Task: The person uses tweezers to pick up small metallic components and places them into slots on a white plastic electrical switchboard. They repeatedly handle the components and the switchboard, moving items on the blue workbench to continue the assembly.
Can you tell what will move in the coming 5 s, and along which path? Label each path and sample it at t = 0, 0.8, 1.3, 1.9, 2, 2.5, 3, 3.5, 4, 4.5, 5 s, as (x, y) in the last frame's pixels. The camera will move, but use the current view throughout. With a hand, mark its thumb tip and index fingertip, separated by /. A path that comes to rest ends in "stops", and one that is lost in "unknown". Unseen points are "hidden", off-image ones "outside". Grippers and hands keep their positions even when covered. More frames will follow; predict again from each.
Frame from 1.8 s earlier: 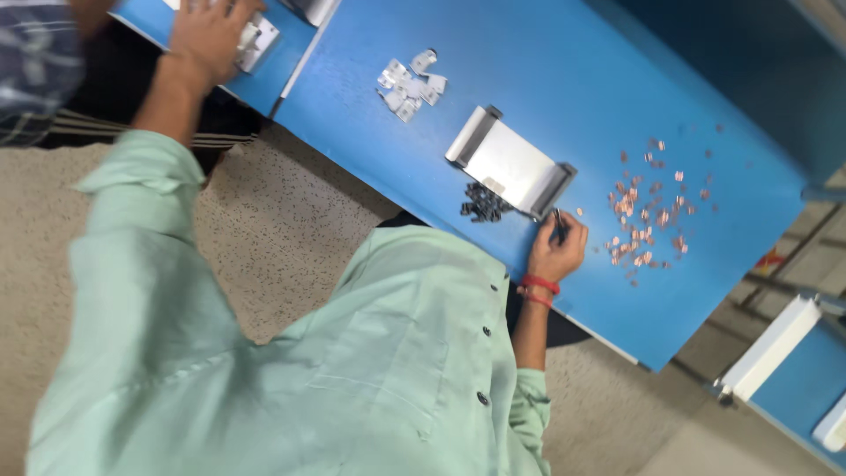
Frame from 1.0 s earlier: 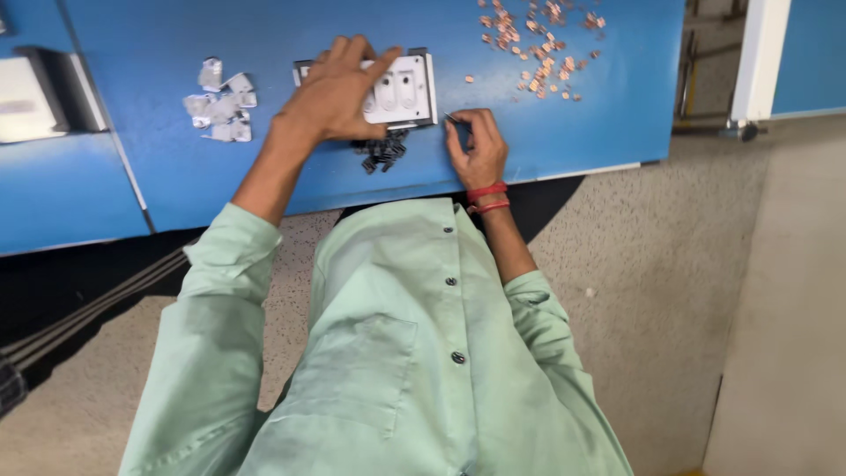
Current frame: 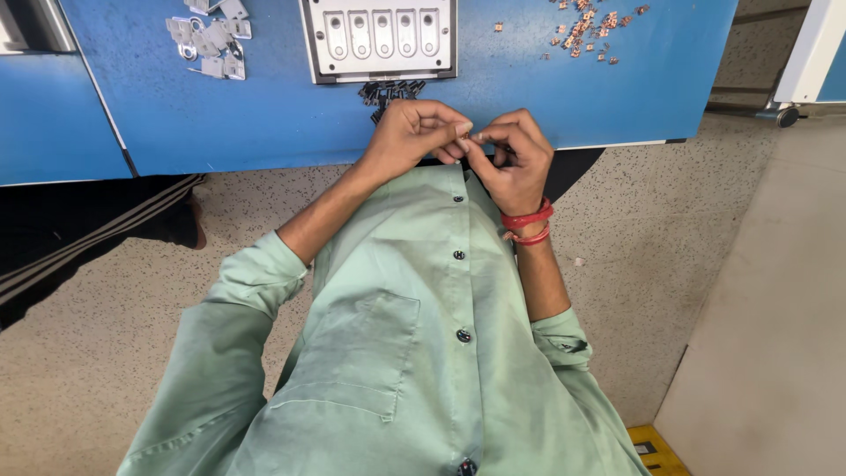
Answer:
black tweezers: (504, 152) (507, 155) (507, 155) (511, 153) (512, 154) (517, 156) (510, 164) (528, 136) (532, 87) (589, 88) (586, 71)
small copper contact: (471, 135) (470, 143) (472, 137) (478, 128) (478, 127) (483, 130) (479, 137) (502, 121) hidden hidden hidden
left hand: (459, 126)/(467, 126) (459, 134)/(470, 140) (462, 129)/(471, 133) (463, 120)/(473, 124) (463, 119)/(473, 124) (468, 121)/(478, 121) (470, 114)/(478, 137) (466, 119)/(467, 123) (498, 77)/(512, 68) (403, 133)/(407, 117) (411, 140)/(409, 118)
right hand: (464, 140)/(481, 133) (462, 142)/(477, 133) (470, 140)/(480, 130) (475, 132)/(486, 128) (476, 132)/(487, 128) (491, 134)/(495, 124) (490, 142)/(494, 134) (501, 122)/(512, 119) (514, 84)/(529, 71) (570, 85)/(590, 76) (582, 77)/(591, 61)

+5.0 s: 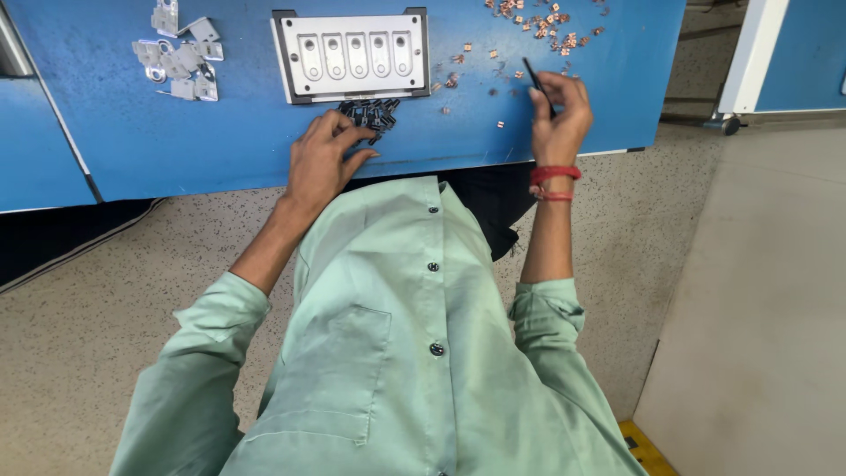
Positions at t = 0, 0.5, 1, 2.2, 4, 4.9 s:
black tweezers: (538, 86) (515, 134) (469, 151) (459, 144) (472, 138) (461, 142)
left hand: (373, 156)/(370, 135) (358, 152)/(359, 137) (391, 137)/(398, 122) (315, 75)/(291, 43) (347, 50)/(319, 7) (396, 122)/(402, 109)
right hand: (534, 91)/(542, 76) (495, 125)/(506, 122) (425, 143)/(440, 137) (430, 148)/(440, 134) (454, 138)/(459, 123) (429, 139)/(438, 129)

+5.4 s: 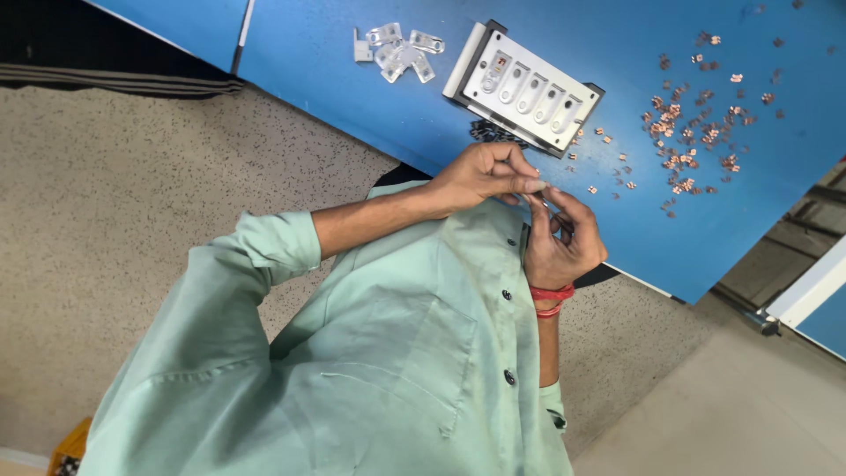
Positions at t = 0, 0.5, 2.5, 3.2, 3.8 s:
black tweezers: (562, 227) (537, 206) (568, 229) (549, 195) (557, 216)
left hand: (531, 181)/(532, 181) (445, 94)/(444, 71) unknown
right hand: (534, 192)/(554, 189) (513, 194)/(526, 188) (570, 224)/(576, 217) (526, 182)/(539, 178) (534, 192)/(546, 182)

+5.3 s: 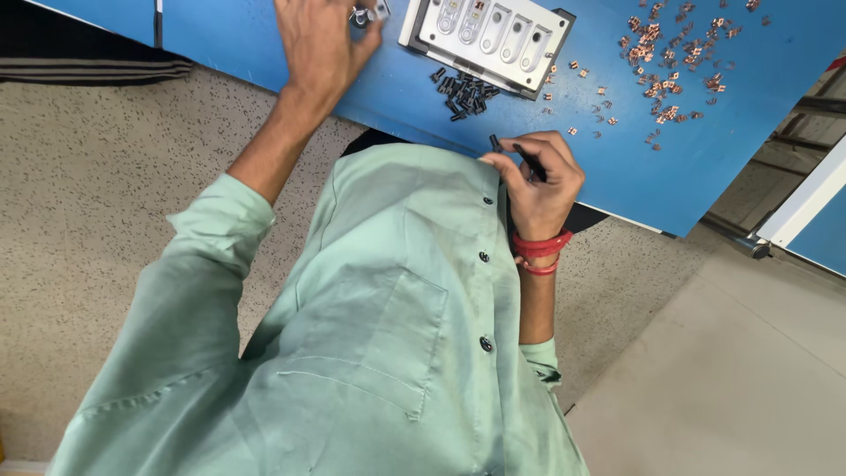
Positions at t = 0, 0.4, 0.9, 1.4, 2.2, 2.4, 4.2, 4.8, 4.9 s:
black tweezers: (530, 161) (529, 135) (521, 184) (507, 161) (548, 171) (570, 169) (521, 155) (531, 166) (514, 160)
clear plastic housing: (369, 15) (492, 121) (483, 124) (477, 120) (489, 32) (494, 22) (494, 22) hidden hidden
left hand: (380, 22)/(369, 9) (478, 131)/(492, 106) (478, 139)/(499, 118) (466, 132)/(491, 115) (474, 47)/(469, 26) (430, 91)/(444, 82) unknown
right hand: (485, 154)/(507, 141) (484, 135)/(507, 130) (515, 181)/(524, 177) (497, 164)/(507, 155) (544, 165)/(551, 158) (562, 154)/(567, 143) (479, 150)/(495, 142) (504, 148)/(513, 139) (511, 169)/(524, 167)

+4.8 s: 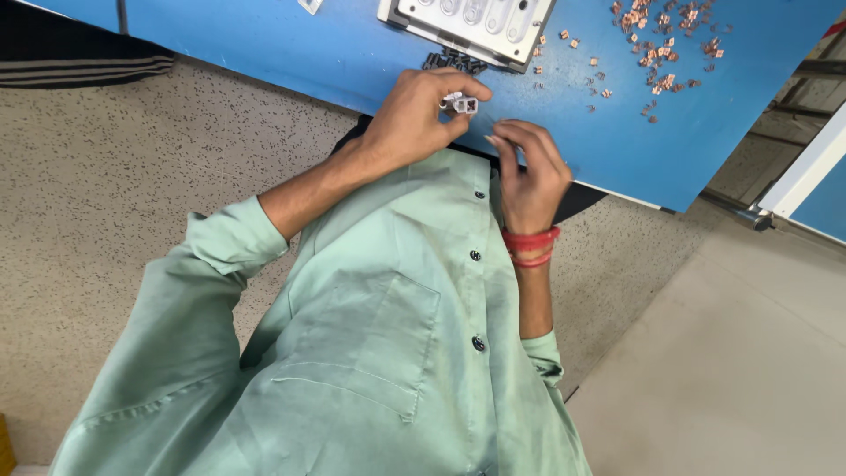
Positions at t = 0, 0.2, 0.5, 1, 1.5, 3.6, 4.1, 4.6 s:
black tweezers: (520, 155) (501, 150) (511, 135) (558, 159) (566, 100) (506, 128) (517, 122) (507, 164)
clear plastic housing: (460, 103) (460, 101) (480, 75) (495, 22) stops
clear plastic housing: hidden hidden hidden hidden hidden (332, 22) (469, 109) (460, 113)
left hand: (467, 114)/(485, 92) (462, 114)/(482, 92) (478, 85)/(493, 56) (450, 56)/(444, 44) (424, 81)/(429, 58) (376, 25)/(359, 8) (476, 120)/(488, 94) (471, 126)/(482, 103)
right hand: (492, 138)/(500, 129) (499, 159)/(512, 157) (504, 144)/(516, 142) (551, 145)/(549, 135) (534, 91)/(552, 89) (466, 132)/(479, 122) (485, 118)/(497, 114) (497, 162)/(509, 163)

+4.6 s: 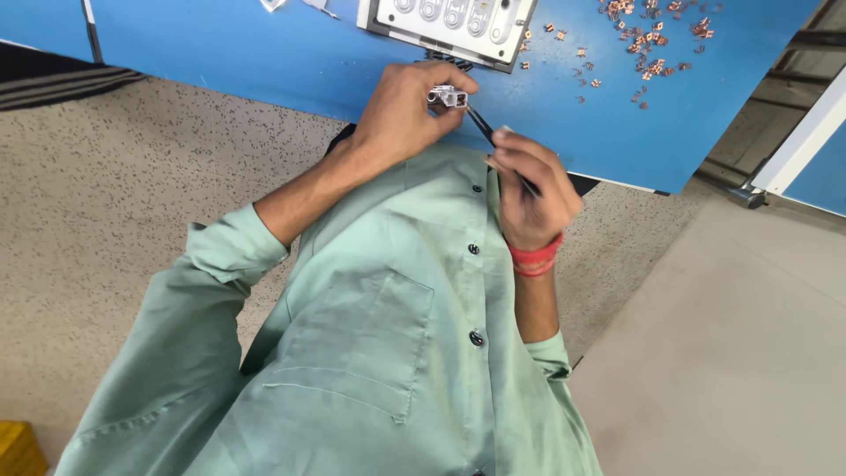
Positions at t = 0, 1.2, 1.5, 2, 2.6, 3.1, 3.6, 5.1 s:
black tweezers: (501, 149) (524, 47) (521, 103) (529, 89) (529, 93) (527, 96) (519, 110) (505, 145)
white five-slot tray: (453, 17) (454, 5) outside hidden hidden hidden hidden hidden
white five-slot tray: hidden outside outside outside outside (43, 39) (401, 34) (455, 23)
clear plastic housing: (449, 98) (497, 20) (508, 13) hidden hidden hidden hidden hidden
left hand: (462, 111)/(471, 85) (431, 48)/(437, 37) (455, 15)/(457, 6) unknown
right hand: (491, 148)/(503, 148) (487, 52)/(523, 19) (507, 94)/(515, 78) (520, 80)/(514, 74) (518, 86)/(512, 79) (517, 89)/(510, 83) (510, 102)/(506, 95) (472, 141)/(491, 131)

